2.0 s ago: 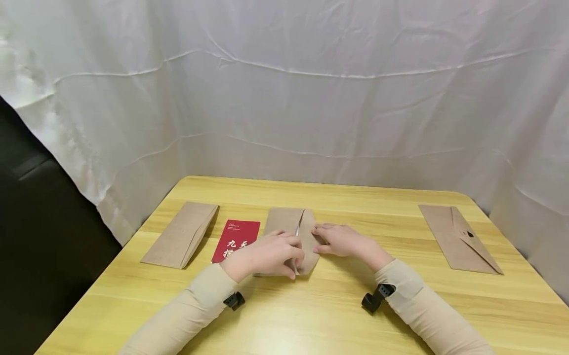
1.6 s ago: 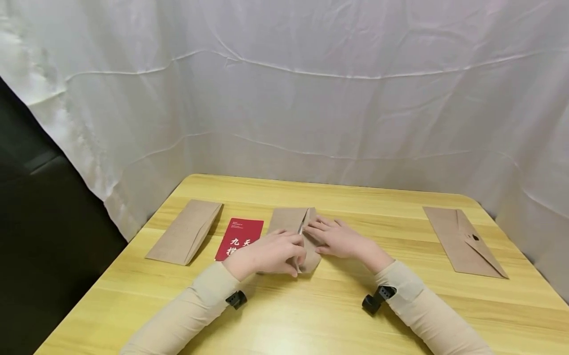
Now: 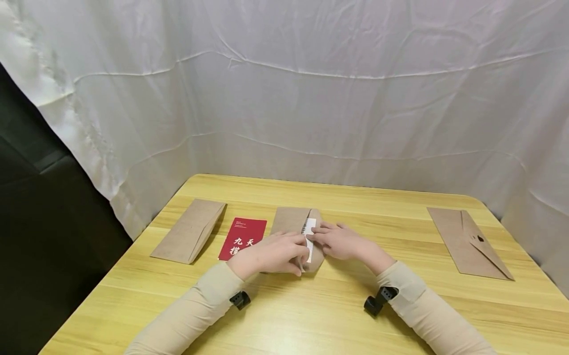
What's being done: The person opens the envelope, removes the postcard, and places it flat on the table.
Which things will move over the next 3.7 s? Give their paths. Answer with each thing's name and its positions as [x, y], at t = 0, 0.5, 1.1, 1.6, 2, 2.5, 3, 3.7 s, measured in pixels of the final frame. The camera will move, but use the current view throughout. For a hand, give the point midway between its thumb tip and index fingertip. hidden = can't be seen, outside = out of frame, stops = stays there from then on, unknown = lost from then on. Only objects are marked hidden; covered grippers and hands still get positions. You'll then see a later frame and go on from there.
right hand: [316, 241] [323, 241] [328, 243] [331, 244] [326, 239] [321, 228] stops

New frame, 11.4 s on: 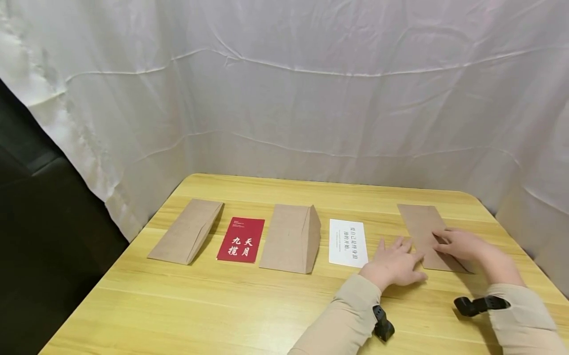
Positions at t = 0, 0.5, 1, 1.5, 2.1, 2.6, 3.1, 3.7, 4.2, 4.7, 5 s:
brown paper envelope: [432, 238] [426, 238] [415, 240] [406, 244] [401, 248] stops
left hand: [430, 264] [426, 273] [415, 280] [403, 282] unknown
right hand: [435, 239] [429, 240] [419, 243] [410, 248] [407, 253] [405, 252] [406, 250] [408, 247] [415, 239] [430, 239] [435, 243]

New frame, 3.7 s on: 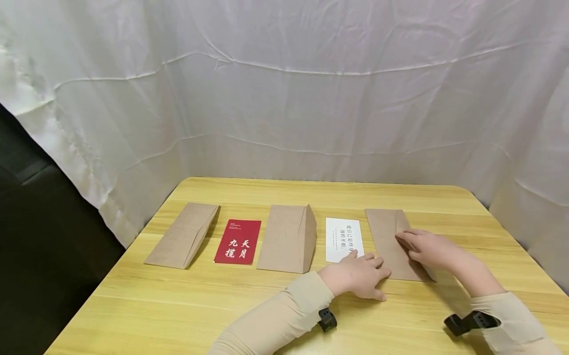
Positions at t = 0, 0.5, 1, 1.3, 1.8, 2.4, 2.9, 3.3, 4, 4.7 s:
right hand: [404, 243] [410, 235] [426, 235] [430, 238] [431, 243] stops

